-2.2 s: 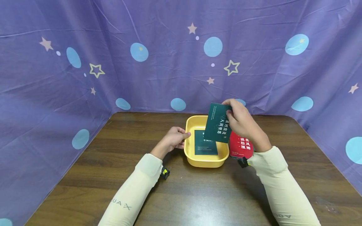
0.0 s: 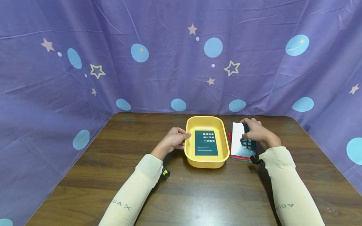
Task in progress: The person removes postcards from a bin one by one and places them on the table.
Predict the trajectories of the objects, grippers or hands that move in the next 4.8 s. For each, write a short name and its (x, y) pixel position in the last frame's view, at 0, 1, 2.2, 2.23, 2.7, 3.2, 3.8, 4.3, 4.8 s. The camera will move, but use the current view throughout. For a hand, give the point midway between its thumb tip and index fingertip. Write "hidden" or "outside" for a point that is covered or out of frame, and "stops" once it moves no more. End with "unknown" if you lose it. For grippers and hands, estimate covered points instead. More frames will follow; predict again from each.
right hand: (237, 130) (236, 136) (205, 127) (204, 127) (200, 135) (201, 138) (200, 140) (199, 143) (200, 144)

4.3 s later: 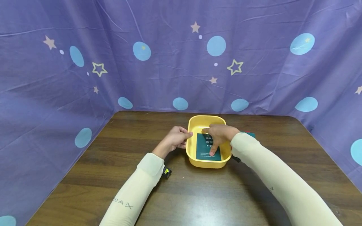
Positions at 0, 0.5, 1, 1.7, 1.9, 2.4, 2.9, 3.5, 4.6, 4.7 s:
green postcard with three short lines of white characters: (208, 146) (208, 147) (208, 145) (208, 140) (211, 134) (230, 123) (246, 131) (247, 139) (245, 143) (245, 144)
right hand: (201, 143) (202, 143) (202, 141) (204, 126) (207, 121) (225, 109) (241, 117) (242, 130) (238, 135) (238, 136)

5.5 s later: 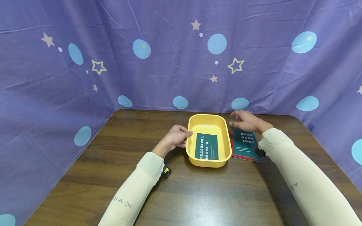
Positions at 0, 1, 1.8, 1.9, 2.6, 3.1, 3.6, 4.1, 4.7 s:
green postcard with two long lines of white characters: (206, 147) (206, 147) (206, 146) (206, 146) (206, 146) (207, 145) (208, 141) (210, 135) (222, 121)
right hand: (226, 120) (202, 126) (200, 140) (201, 140) (201, 143) (201, 140) (200, 126) (203, 119) (221, 104)

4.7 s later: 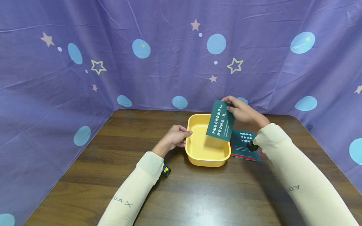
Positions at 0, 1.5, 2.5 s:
green postcard with two long lines of white characters: (221, 121) (245, 138) (245, 144)
right hand: (220, 104) (239, 125) (234, 132)

